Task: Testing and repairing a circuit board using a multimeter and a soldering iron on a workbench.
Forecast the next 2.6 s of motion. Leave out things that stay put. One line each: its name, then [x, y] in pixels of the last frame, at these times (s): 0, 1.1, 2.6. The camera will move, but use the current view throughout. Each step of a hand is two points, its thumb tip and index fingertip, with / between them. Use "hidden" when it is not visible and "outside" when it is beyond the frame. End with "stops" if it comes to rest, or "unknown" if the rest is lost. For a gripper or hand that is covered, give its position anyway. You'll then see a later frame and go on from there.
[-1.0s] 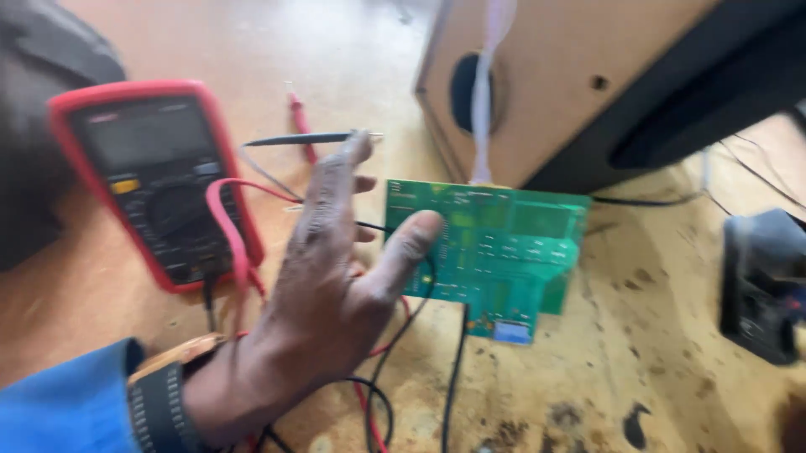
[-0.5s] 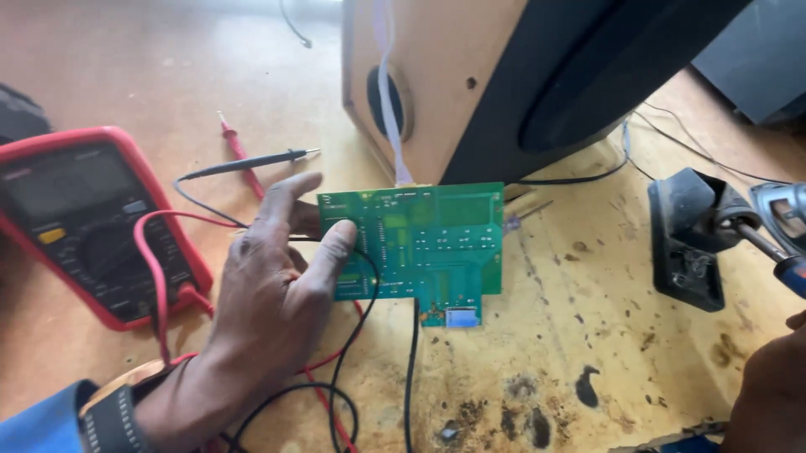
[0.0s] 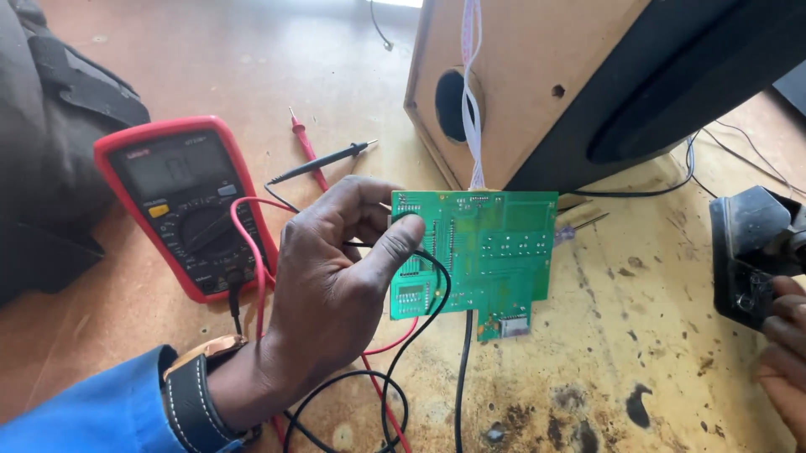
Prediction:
green and tan circuit board: [474, 258] [630, 199] [526, 204]
black multimeter probe with lead: [321, 162] [356, 297] [283, 253]
left hand: [416, 222]/[412, 214] [377, 231]/[415, 217] [443, 250]/[442, 247]
right hand: [794, 303]/[765, 279] [615, 246]/[599, 243] [582, 281]/[575, 277]

